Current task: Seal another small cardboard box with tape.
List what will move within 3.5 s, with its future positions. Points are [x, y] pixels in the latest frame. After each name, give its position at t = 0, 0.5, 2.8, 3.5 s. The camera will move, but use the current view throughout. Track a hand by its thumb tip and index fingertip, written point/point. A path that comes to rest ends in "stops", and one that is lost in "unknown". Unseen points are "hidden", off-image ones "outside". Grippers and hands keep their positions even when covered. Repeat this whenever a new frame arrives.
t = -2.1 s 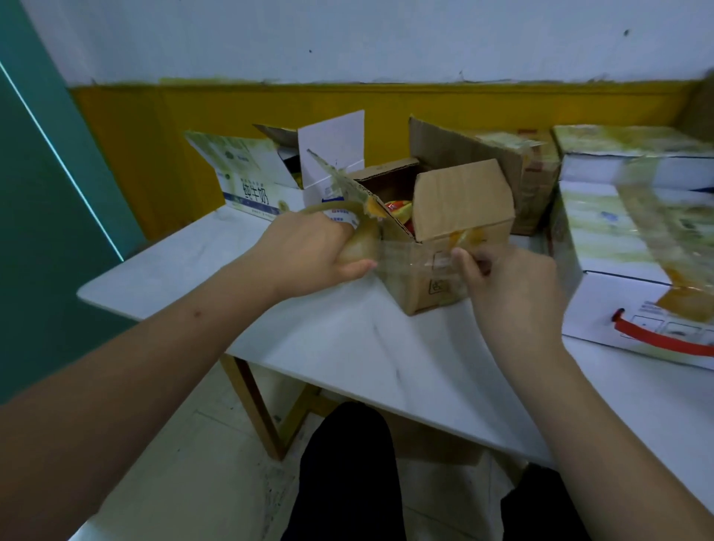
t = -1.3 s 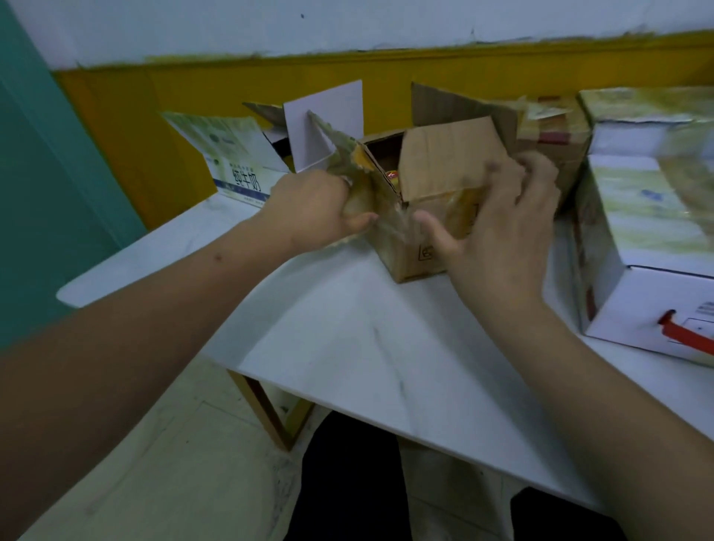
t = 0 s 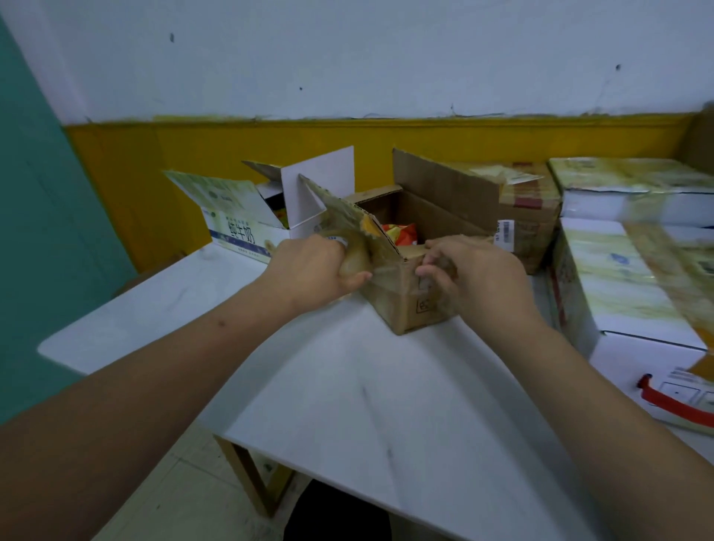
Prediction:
small brown cardboard box: [408, 251] [405, 249] [384, 290] [384, 290]
roll of clear packing tape: [344, 254] [346, 255] [311, 328] [291, 334]
left hand: [370, 266]/[334, 261] [371, 266]/[337, 266] [354, 331]/[314, 303] [363, 351]/[333, 293]
right hand: [419, 267]/[427, 267] [392, 284]/[416, 249] [481, 284]/[475, 287] [404, 460]/[423, 401]

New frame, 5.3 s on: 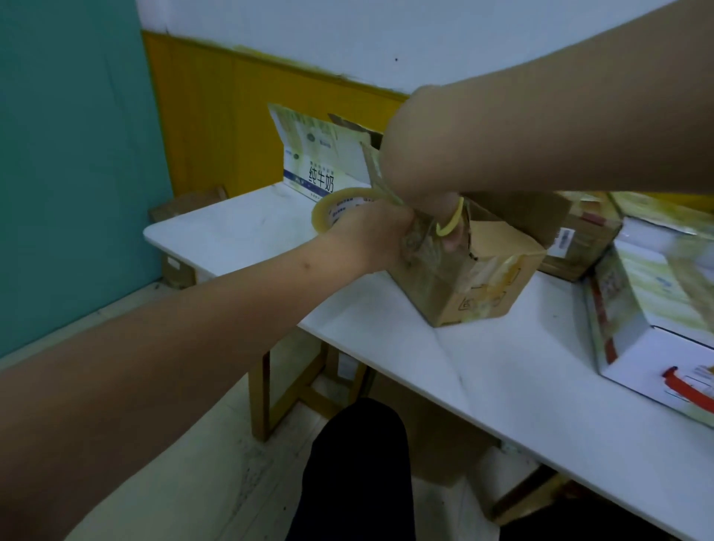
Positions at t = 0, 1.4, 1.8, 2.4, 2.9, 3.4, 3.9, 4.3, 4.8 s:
roll of clear packing tape: hidden [324, 196] [318, 218] [306, 255] [379, 338] [385, 366] [347, 360] [299, 417] [315, 394]
yellow-handled scissors: hidden hidden hidden [379, 161] [503, 347] [469, 359] stops

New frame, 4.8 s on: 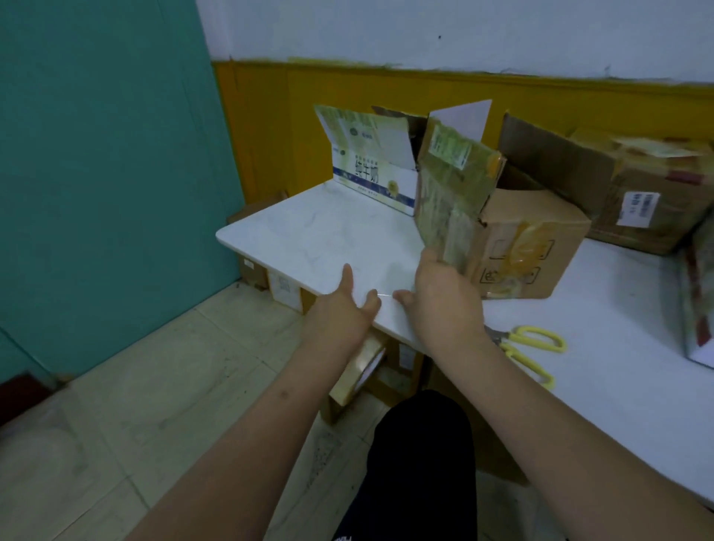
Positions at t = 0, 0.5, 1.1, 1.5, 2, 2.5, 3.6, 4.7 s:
small brown cardboard box: [502, 223] [506, 217] [521, 217] [517, 223] [514, 225] [525, 228] [528, 239] [526, 240]
roll of clear packing tape: [357, 370] [393, 342] stops
left hand: [377, 288]/[346, 261] [507, 237]/[462, 209] [499, 220]/[458, 193] [484, 225]/[470, 203] [475, 239]/[470, 216] [484, 240]/[483, 213] [505, 198]/[494, 183] [551, 236]/[522, 186]
right hand: [393, 280]/[422, 260] [580, 194]/[596, 200] [574, 208]/[565, 220] [568, 212]/[567, 228] [572, 212]/[570, 231] [584, 214]/[586, 236] [615, 208]/[607, 174] [574, 165]/[561, 191]

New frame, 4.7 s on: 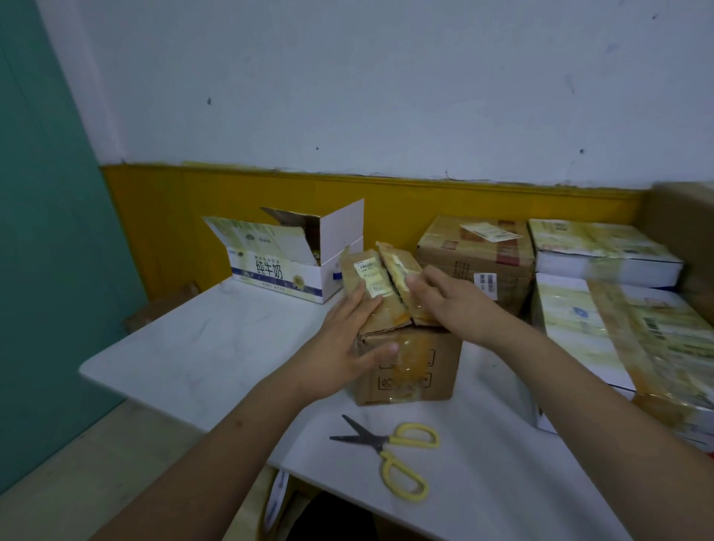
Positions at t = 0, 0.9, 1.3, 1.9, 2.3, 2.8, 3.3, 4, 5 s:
small brown cardboard box: [402, 329] [383, 341] [400, 334] [400, 334] [400, 334] [400, 334] [400, 334] [397, 330] [408, 337]
roll of clear packing tape: [266, 502] [266, 502] [245, 531] [162, 403] [338, 261] [381, 243] [388, 231] [395, 250] [414, 258]
left hand: [399, 344]/[379, 291] [235, 382]/[218, 390] [259, 455]/[269, 456] [243, 352]/[255, 367] [346, 263]/[358, 229] [379, 247]/[378, 211] [373, 196]/[370, 209] [383, 223]/[385, 230] [411, 253]/[385, 247]
right hand: [407, 277]/[409, 292] [339, 286]/[329, 279] [282, 387]/[271, 392] [266, 338]/[269, 340] [425, 186]/[429, 201] [445, 265]/[441, 275] [430, 290]/[421, 300] [413, 326]/[429, 323] [450, 317]/[445, 295]

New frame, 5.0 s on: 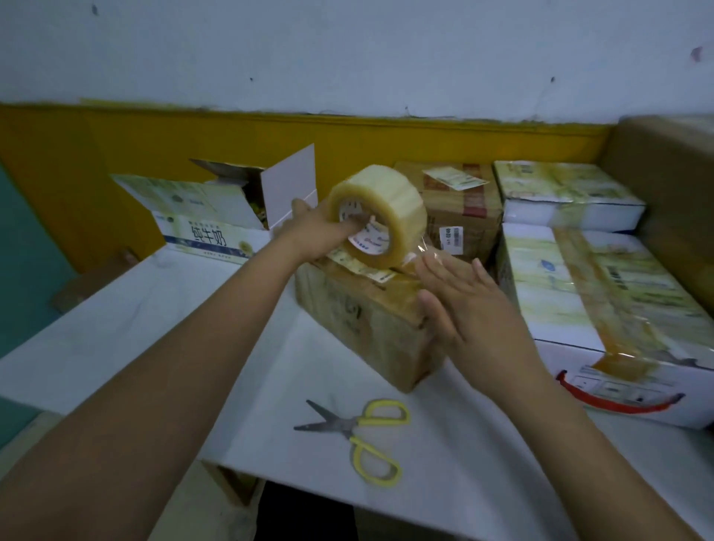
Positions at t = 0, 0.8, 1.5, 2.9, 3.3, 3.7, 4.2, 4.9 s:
small brown cardboard box: [374, 310] [367, 319] [372, 308] [367, 281] stops
roll of clear packing tape: [376, 218] [286, 220] [251, 300] [240, 301] [229, 318] [229, 320] [220, 324] [217, 326]
yellow-handled scissors: [353, 428] [353, 428] [353, 428] [350, 333] [255, 229] [278, 221] [266, 322] [265, 311]
left hand: [372, 213]/[342, 205] [278, 189]/[284, 156] [226, 288]/[248, 237] [232, 238]/[230, 219] [261, 287]/[273, 289] [264, 293]/[267, 304] [255, 283]/[263, 300] [250, 286]/[258, 303]
right hand: [420, 292]/[412, 262] [403, 299]/[438, 261] [390, 287]/[427, 245] [342, 363]/[368, 357] [231, 222]/[247, 257] [250, 207]/[257, 255] [212, 297]/[254, 363] [230, 288]/[247, 335]

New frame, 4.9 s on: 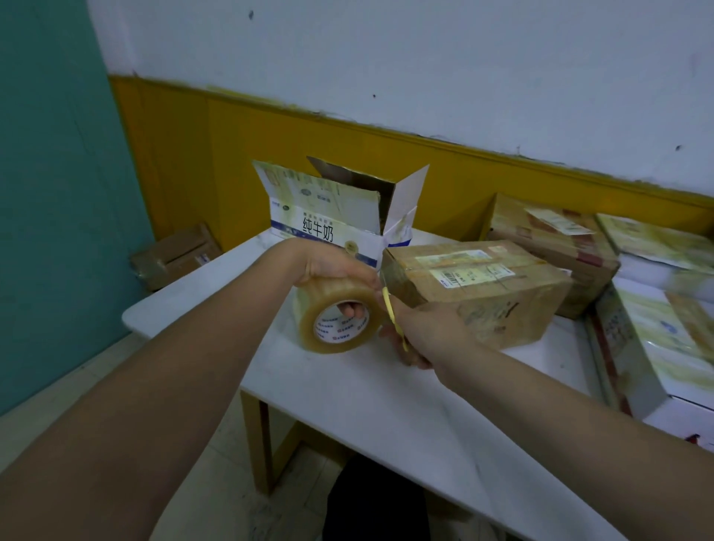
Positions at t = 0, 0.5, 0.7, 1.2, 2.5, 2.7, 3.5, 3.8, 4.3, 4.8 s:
small brown cardboard box: [477, 293] [477, 293] [477, 293] [477, 293] [477, 293] [477, 293] [477, 293] [477, 293] [463, 305] [454, 304]
roll of clear packing tape: [339, 315] [323, 322] [327, 333] [452, 334] [516, 295] [389, 368] [289, 486] [292, 458] stops
yellow-handled scissors: [390, 310] [396, 342] [437, 371] [498, 395] stops
left hand: [382, 284]/[377, 301] [345, 276]/[351, 288] [341, 279]/[349, 287] [468, 276]/[473, 267] [558, 229]/[513, 209] [419, 279]/[390, 259] [306, 390]/[240, 354] [314, 371]/[234, 346] [436, 236]/[412, 226] [424, 255]/[376, 252]
right hand: [381, 283]/[384, 329] [387, 339]/[392, 370] [440, 382]/[451, 386] [523, 366]/[523, 375] [517, 228]/[522, 238] [407, 277]/[415, 286] [315, 367]/[333, 363] [318, 358]/[355, 336] [520, 236]/[512, 255] [523, 255]/[529, 281]

